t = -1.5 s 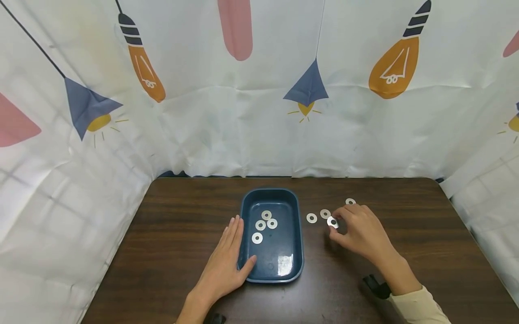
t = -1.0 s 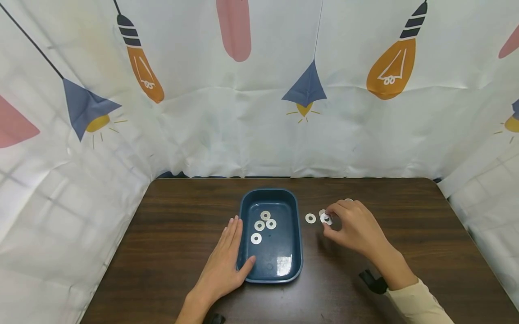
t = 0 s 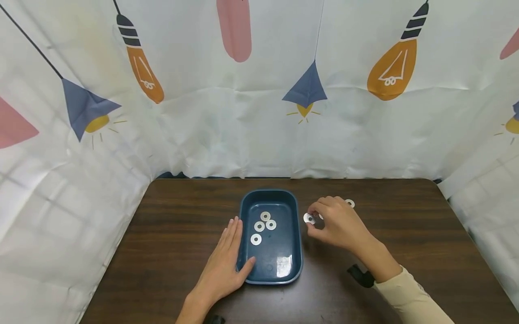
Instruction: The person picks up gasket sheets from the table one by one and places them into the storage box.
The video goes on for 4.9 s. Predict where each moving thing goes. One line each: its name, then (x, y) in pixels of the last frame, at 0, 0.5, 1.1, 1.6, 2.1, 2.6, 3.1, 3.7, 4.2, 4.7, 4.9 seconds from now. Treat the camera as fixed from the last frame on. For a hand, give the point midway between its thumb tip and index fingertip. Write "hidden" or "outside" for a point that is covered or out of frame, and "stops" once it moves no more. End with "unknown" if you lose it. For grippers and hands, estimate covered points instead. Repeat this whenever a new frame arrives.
silver ring gasket: (309, 218) (300, 218) (291, 219) (284, 219) (279, 220) (277, 221) (271, 221) (269, 236) stops
right hand: (305, 221) (293, 221) (284, 222) (275, 223) (271, 224) (269, 223) (265, 227) (258, 224) (265, 219) (273, 218) (281, 217)

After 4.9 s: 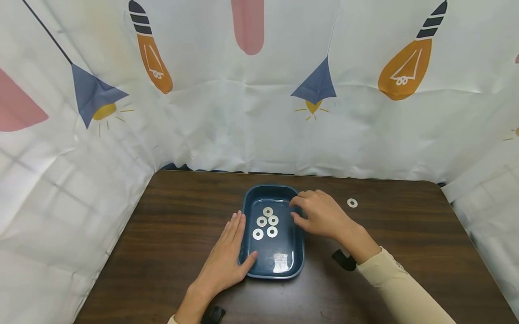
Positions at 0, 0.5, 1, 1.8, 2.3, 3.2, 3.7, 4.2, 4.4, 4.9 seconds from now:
right hand: (285, 213) (300, 209) (307, 211) (306, 217) stops

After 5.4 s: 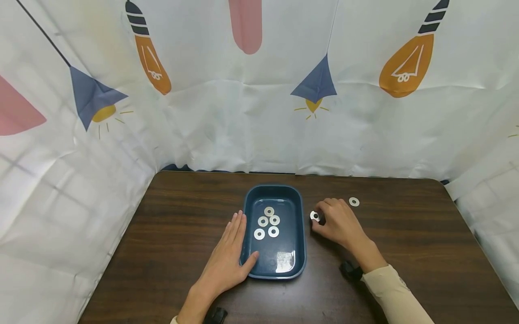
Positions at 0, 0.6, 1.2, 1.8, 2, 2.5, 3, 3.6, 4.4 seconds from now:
silver ring gasket: (315, 216) (317, 215) (311, 217) (304, 214) (303, 213) (301, 213) (297, 209) (288, 208) (283, 199)
right hand: (310, 218) (311, 217) (306, 219) (298, 215) (296, 215) (293, 215) (290, 212) (281, 212) (277, 201)

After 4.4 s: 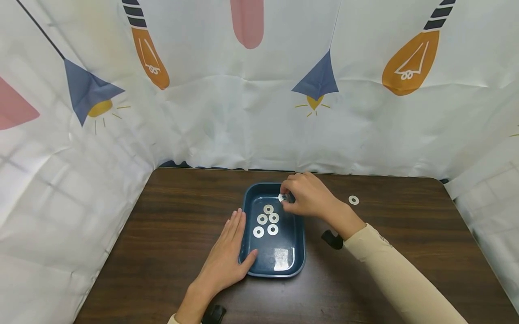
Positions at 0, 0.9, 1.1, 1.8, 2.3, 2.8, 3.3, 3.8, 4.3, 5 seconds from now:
silver ring gasket: (283, 197) (282, 209) stops
right hand: (276, 200) (278, 196) (282, 197) (293, 196) (305, 195) (316, 202) (318, 206) (320, 210) (321, 212) (325, 213)

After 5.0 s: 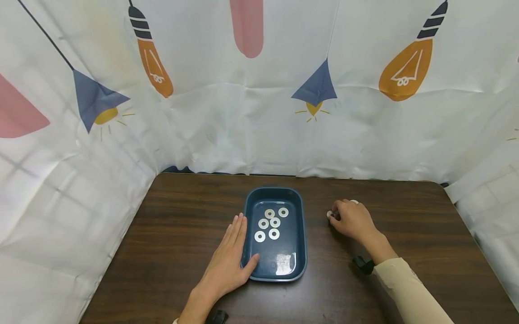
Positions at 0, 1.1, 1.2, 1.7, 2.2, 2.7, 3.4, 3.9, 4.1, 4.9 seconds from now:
silver ring gasket: (331, 214) (329, 216) (331, 217) (332, 217) (325, 218) (323, 219) (320, 220) (319, 219) (317, 218) (307, 219)
right hand: (326, 217) (327, 219) (327, 220) (326, 221) (319, 219) (317, 220) (316, 222) (313, 221) (310, 220) (299, 222)

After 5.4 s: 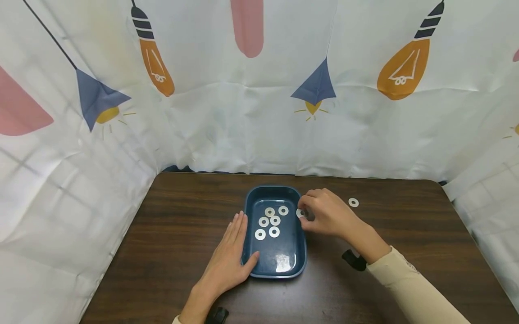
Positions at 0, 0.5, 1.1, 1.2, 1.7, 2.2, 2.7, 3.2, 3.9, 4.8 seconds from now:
silver ring gasket: (301, 213) (297, 211) (293, 212) (292, 213) (285, 224) stops
right hand: (295, 216) (291, 214) (287, 216) (286, 216) (282, 211) (292, 206) (302, 204) (320, 205) (344, 206) (349, 205)

